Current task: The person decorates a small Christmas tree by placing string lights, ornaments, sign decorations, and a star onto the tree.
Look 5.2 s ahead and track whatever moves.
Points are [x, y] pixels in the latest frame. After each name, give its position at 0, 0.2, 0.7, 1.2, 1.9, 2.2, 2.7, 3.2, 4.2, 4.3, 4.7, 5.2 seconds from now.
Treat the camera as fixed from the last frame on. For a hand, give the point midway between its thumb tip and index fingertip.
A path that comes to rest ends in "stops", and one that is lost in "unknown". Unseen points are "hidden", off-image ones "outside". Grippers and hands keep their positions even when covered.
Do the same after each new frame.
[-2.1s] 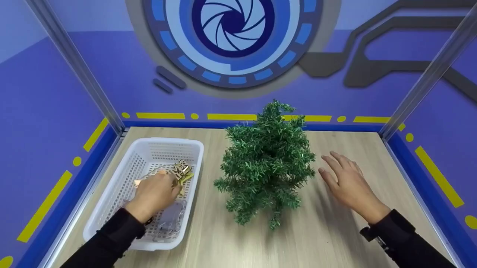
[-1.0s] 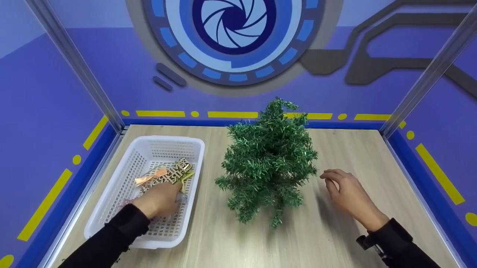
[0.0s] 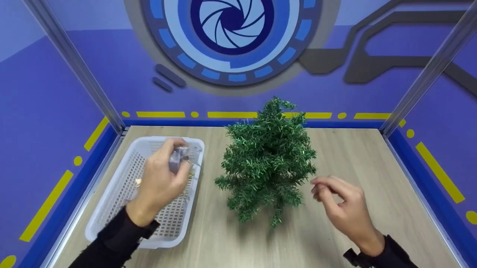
clear string lights with battery box: [191, 175] [200, 176] [209, 195] [224, 215] [241, 235] [250, 233] [264, 222] [304, 204] [320, 200] [305, 217] [272, 236] [250, 229]
right hand: [317, 190] [294, 222] [274, 259] [267, 250] [258, 238] [258, 231] [281, 213] [321, 196] [319, 203] [307, 215] [278, 238] [280, 232]

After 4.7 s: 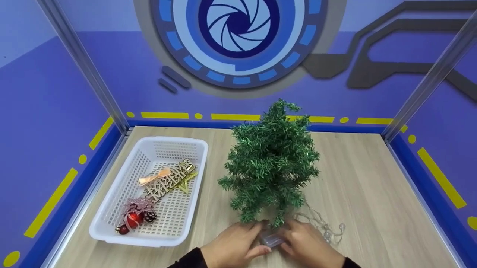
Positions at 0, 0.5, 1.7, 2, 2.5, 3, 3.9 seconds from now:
clear string lights with battery box: [274, 237] [252, 230] [256, 230] [289, 233] [300, 218] [319, 213] [326, 214]
left hand: [270, 236] [251, 234] [248, 233] [245, 231] [237, 223] stops
right hand: [280, 239] [282, 234] [286, 233] [291, 228] [317, 213] [344, 206] [288, 225]

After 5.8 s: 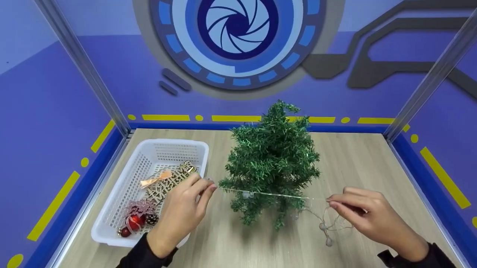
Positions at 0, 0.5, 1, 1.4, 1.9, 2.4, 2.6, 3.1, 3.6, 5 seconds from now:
clear string lights with battery box: [287, 197] [290, 189] [291, 197] [294, 192] [310, 178] [309, 177] [310, 177] [317, 181] [316, 173] [334, 189]
left hand: [218, 192] [217, 184] [209, 189] [213, 178] [229, 167] [234, 164] [238, 171] [240, 180] [232, 185] [339, 218]
right hand: [333, 207] [349, 202] [343, 210] [335, 204] [347, 190] [350, 185] [350, 185] [347, 186] [348, 176] [336, 169]

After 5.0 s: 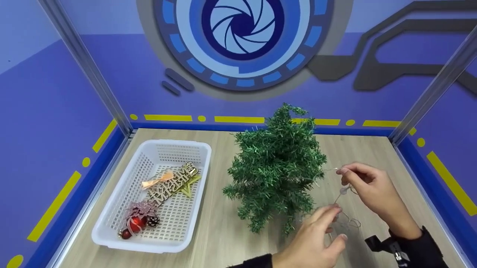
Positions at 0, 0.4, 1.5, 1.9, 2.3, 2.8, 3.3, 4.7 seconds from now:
clear string lights with battery box: [341, 195] [339, 195] [333, 217] [317, 225] [304, 221] [306, 200] [310, 196] [296, 191]
left hand: [346, 224] [347, 221] [317, 225] [293, 224] [276, 217] [244, 213] [235, 204] [201, 181]
right hand: [343, 174] [339, 174] [348, 170] [347, 168] [348, 168] [347, 170] [346, 172] [331, 198]

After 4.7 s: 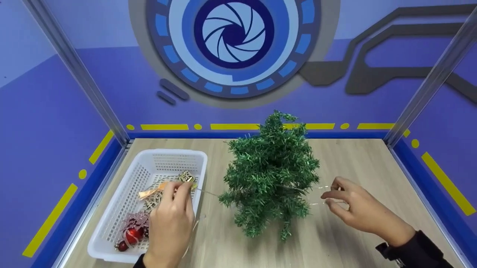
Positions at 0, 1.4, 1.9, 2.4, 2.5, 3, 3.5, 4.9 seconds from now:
clear string lights with battery box: [291, 197] [287, 198] [286, 196] [287, 195] [288, 195] [284, 203] [269, 241] [289, 178]
left hand: [195, 190] [172, 192] [188, 192] [196, 195] [195, 196] [190, 204] [189, 223] [203, 167]
right hand: [327, 203] [326, 220] [328, 218] [332, 217] [335, 217] [330, 225] [334, 235] [377, 186]

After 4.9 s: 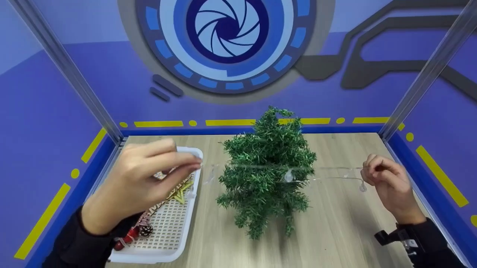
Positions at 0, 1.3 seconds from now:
clear string lights with battery box: [288, 174] [249, 90]
left hand: [202, 169] [184, 50]
right hand: [372, 176] [337, 134]

